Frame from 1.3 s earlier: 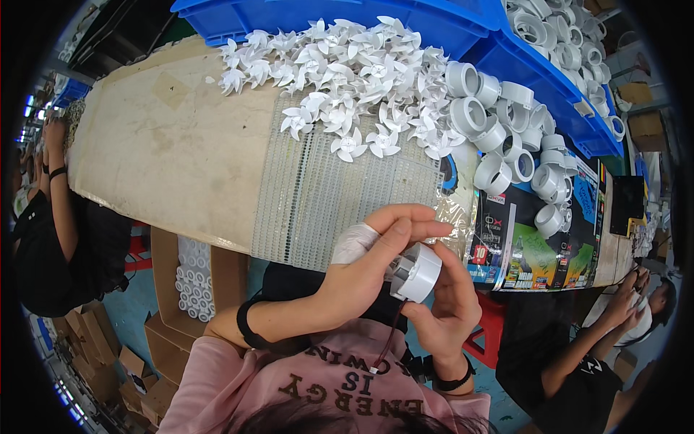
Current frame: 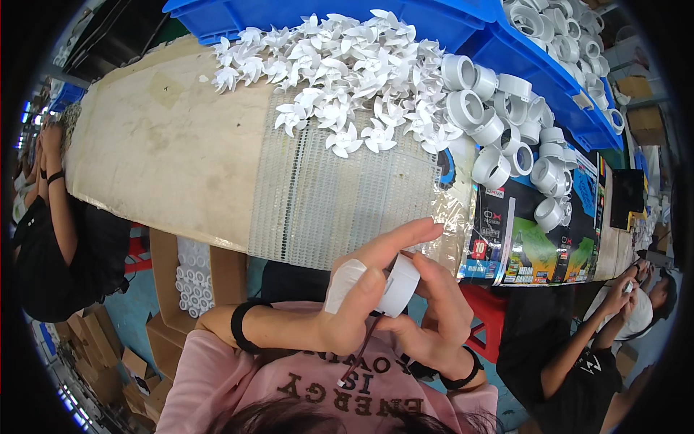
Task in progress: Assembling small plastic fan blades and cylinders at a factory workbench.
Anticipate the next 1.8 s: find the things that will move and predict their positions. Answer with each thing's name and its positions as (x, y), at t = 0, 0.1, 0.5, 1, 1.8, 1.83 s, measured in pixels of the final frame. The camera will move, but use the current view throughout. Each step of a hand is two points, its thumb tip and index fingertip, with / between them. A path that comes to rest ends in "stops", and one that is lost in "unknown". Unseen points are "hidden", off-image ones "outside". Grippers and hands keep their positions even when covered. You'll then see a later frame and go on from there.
white fan motor assembly with red wire: (395, 285) (394, 276) (415, 280) (397, 268) (379, 267) (379, 268)
white plastic cylinder ring: (549, 214) (549, 214) (549, 214) (546, 228) (410, 273) (411, 273)
left hand: (370, 261)/(422, 222) (384, 260)/(419, 220) (411, 310)/(429, 254) (399, 242)/(408, 240) (394, 248)/(400, 243) (392, 250)/(400, 243)
right hand: (373, 321)/(416, 256) (380, 311)/(415, 247) (450, 292)/(462, 258) (542, 237)/(561, 220) (395, 306)/(426, 243) (395, 307)/(425, 245)

